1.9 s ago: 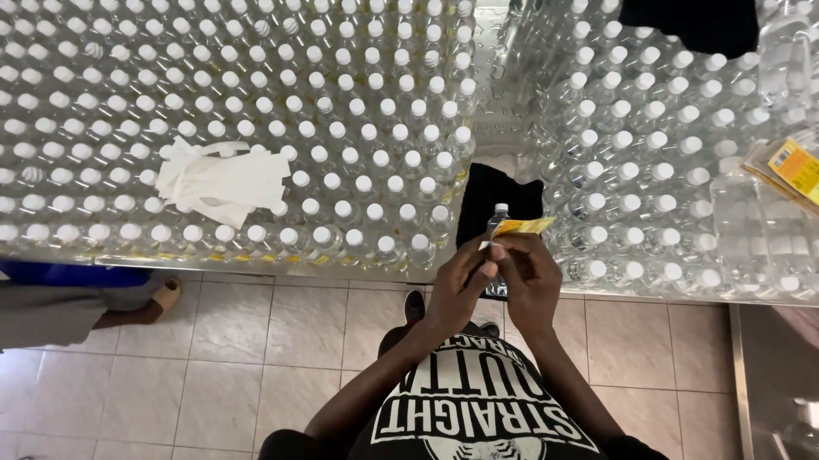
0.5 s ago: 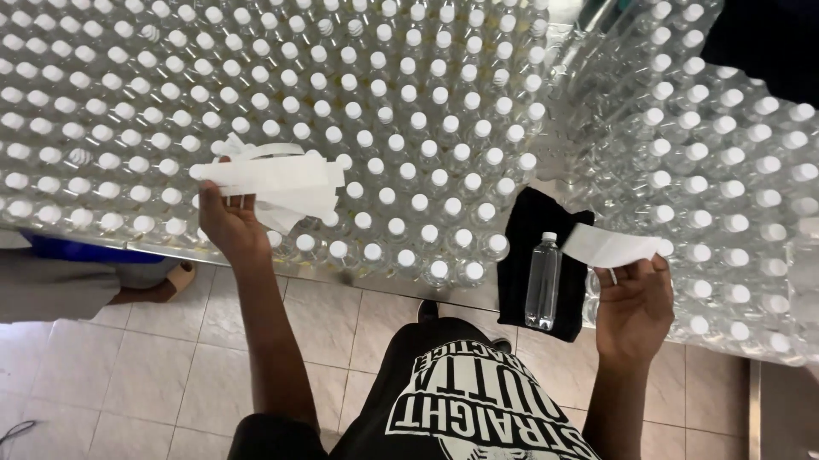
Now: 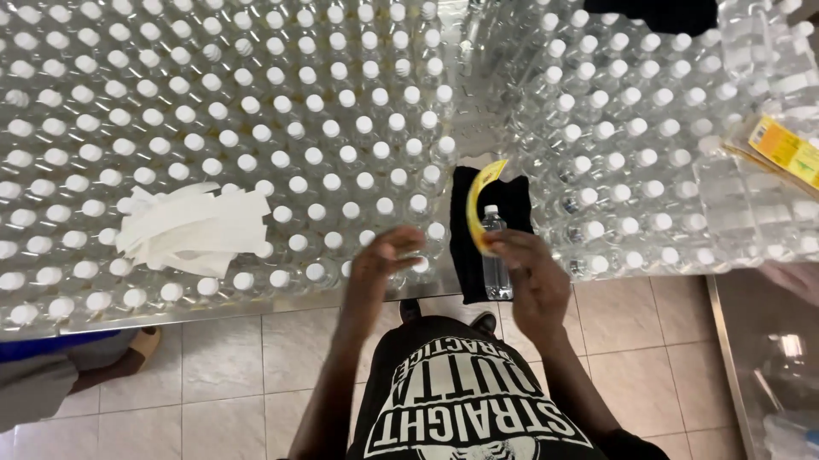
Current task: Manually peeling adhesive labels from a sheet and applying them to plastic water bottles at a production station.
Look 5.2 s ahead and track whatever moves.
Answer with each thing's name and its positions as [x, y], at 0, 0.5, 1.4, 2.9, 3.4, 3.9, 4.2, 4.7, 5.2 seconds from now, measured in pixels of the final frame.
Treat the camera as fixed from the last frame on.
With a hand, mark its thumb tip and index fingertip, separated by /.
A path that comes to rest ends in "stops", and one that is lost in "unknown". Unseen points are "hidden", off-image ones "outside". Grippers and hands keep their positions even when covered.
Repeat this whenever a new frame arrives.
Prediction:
clear water bottle with white cap: [495, 253] [495, 253] [495, 253] [495, 253] [506, 252] [509, 271] [504, 281] [543, 307] [585, 312]
yellow adhesive label: [477, 204] [475, 251] [512, 268] [503, 275] [507, 277] [544, 308] [549, 306] [589, 336] [616, 346]
left hand: [378, 248]/[401, 228] [456, 242]/[460, 226] [498, 271]/[490, 272] [496, 273]/[486, 278] [507, 277]/[497, 286] [514, 311]/[470, 246] [518, 304]/[449, 253] [584, 312]/[540, 278] [619, 311]/[573, 272]
right hand: [512, 258]/[496, 250] [537, 296]/[520, 292] [530, 271]/[531, 278] [516, 276]/[517, 284] [516, 284]/[517, 277] [552, 319]/[543, 272] [550, 318]/[539, 255] [572, 343]/[592, 291] [615, 348]/[586, 280]

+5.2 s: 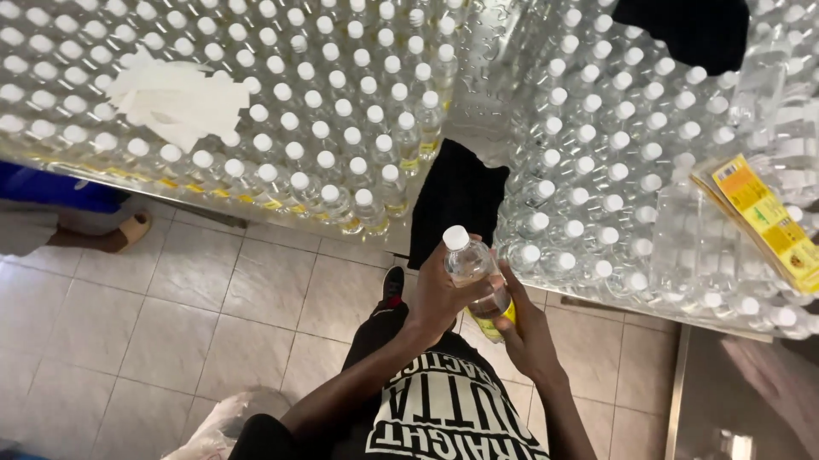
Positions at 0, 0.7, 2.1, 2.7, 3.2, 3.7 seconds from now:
clear water bottle with white cap: [477, 281] [534, 248] [411, 158] stops
yellow adhesive label: [494, 321] [485, 213] hidden hidden hidden hidden
left hand: [501, 282]/[479, 239] [484, 276]/[493, 245] [421, 280]/[424, 257] [440, 277]/[443, 251] [429, 276]/[443, 250] [435, 286]/[441, 245]
right hand: [492, 321]/[500, 261] [511, 257]/[562, 250] [405, 177]/[421, 144] [433, 198]/[435, 185] unknown

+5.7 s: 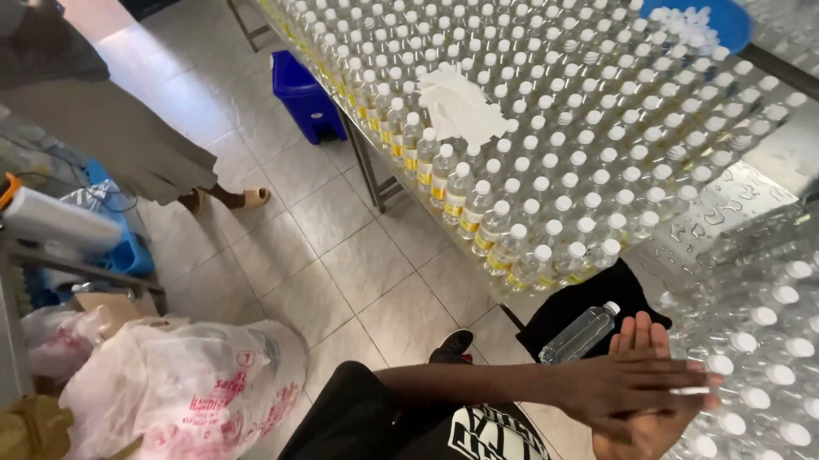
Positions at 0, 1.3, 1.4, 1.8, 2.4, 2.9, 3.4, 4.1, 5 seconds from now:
yellow adhesive label: hidden outside outside [663, 371] [663, 386] [684, 400] [672, 360] [690, 381] [643, 328]
left hand: [640, 440]/[701, 387] [609, 424]/[622, 432] [611, 399]/[625, 402] [661, 350]/[677, 335] [661, 362]/[665, 364] [674, 366]/[685, 365] [689, 347]/[700, 315] [681, 381]/[717, 367] [550, 182]/[567, 185]
right hand: [708, 394]/[670, 322] outside outside [680, 406]/[700, 397] [663, 373]/[691, 373] [720, 423]/[720, 423] [706, 391]/[713, 386] [678, 383]/[681, 386] [670, 394]/[682, 388]

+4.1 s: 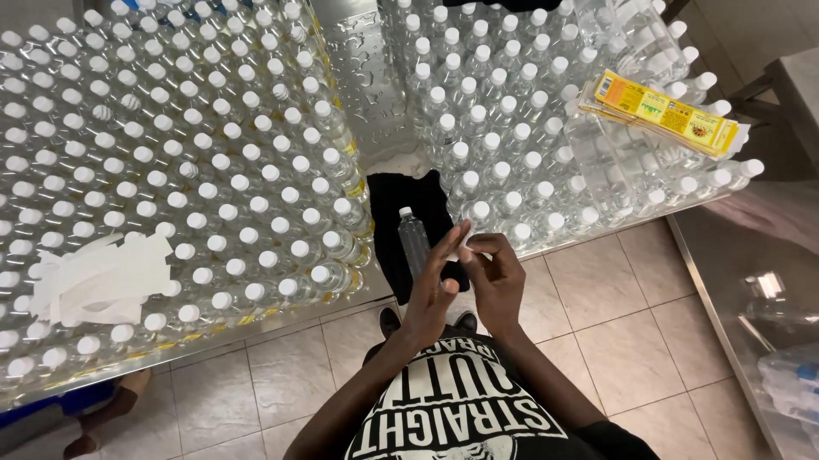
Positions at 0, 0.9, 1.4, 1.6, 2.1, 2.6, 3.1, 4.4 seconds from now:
yellow adhesive label: [462, 248] [416, 231] [429, 228] [419, 242] [429, 240] [413, 265] [426, 277] [428, 273]
white backing paper strip: hidden [310, 238] [104, 269] stops
left hand: [453, 276]/[457, 223] [239, 239]/[254, 220] [10, 283]/outside [153, 255]/[122, 254] [412, 260]/[409, 243] [408, 263]/[398, 251] [414, 281]/[401, 236] [419, 270]/[412, 274]
right hand: [463, 249]/[467, 246] [473, 246]/[471, 235] [456, 239]/[457, 230] [452, 247]/[450, 234] [418, 268]/[420, 251] [461, 256]/[454, 247] [430, 266]/[437, 266] [438, 264]/[446, 266]

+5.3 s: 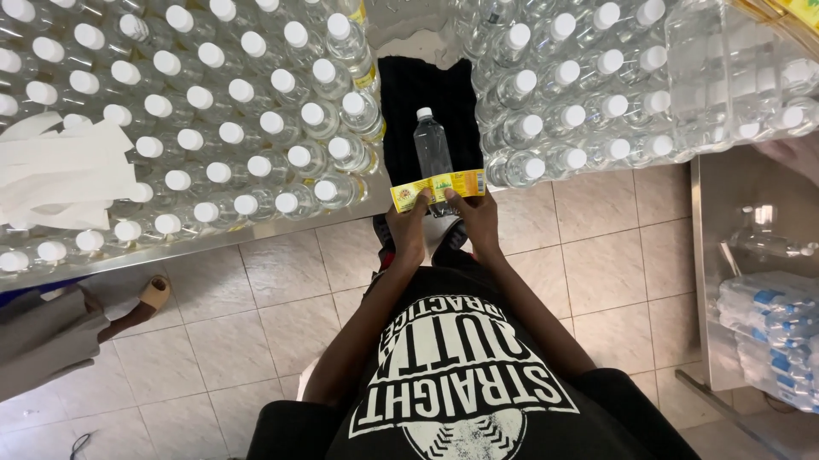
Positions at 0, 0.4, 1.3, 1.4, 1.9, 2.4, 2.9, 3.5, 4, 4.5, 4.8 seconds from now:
clear water bottle with white cap: [434, 161] [438, 161] [348, 207] [347, 210] [404, 189] [495, 188] [496, 222] [493, 198] [404, 158] [396, 143] [396, 143]
yellow adhesive label: [438, 189] [450, 199] [387, 249] [388, 256] [409, 239] [424, 179] [449, 220] [455, 191] [388, 162] hidden hidden
left hand: [433, 187]/[424, 189] [414, 202]/[396, 186] [342, 219]/[304, 199] [345, 226]/[311, 199] [409, 217]/[371, 164] [490, 240]/[475, 203] [461, 224]/[451, 185] [447, 189]/[431, 153] [471, 176]/[450, 144] [464, 191]/[449, 157] [484, 207]/[475, 166]
right hand: [442, 188]/[457, 181] [452, 210]/[469, 188] [384, 247]/[382, 190] [384, 249]/[378, 184] [436, 226]/[424, 166] [480, 198]/[520, 162] [452, 243]/[494, 193] [463, 219]/[500, 169] [396, 177]/[415, 134] [413, 176]/[429, 137] [508, 181]/[559, 153]

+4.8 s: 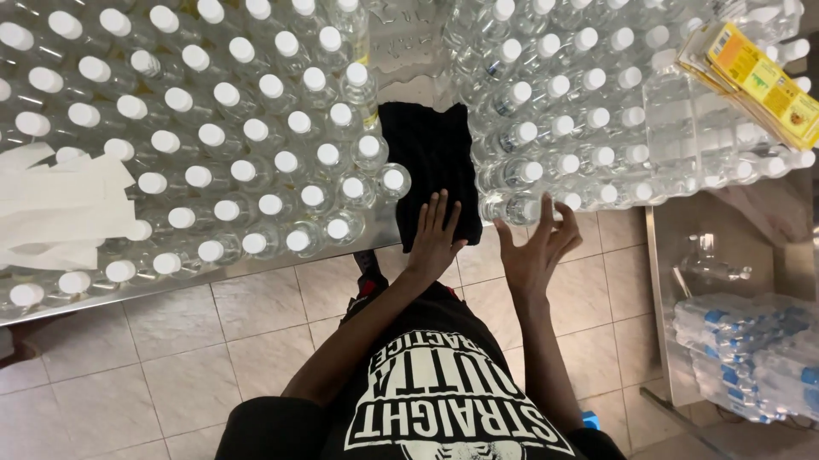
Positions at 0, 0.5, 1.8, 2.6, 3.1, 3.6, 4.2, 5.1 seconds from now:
clear water bottle with white cap: [516, 207] [522, 231] [521, 248] stops
yellow label with white backing: [765, 87] [765, 87] [765, 87] [769, 81] [773, 75] [531, 220] [523, 248] [510, 252]
left hand: [468, 240]/[460, 201] [483, 260]/[473, 209] [422, 178]/[467, 160] [519, 277]/[531, 244] [504, 257]/[519, 234] [502, 192]/[499, 160] [512, 227]/[515, 207] [517, 225]/[505, 183]
right hand: [496, 218]/[545, 195] [497, 231]/[555, 227] [435, 273]/[435, 213] [756, 99]/[758, 74] [764, 92]/[774, 87] [531, 225]/[548, 200] [522, 232]/[527, 217] [545, 227]/[543, 216]

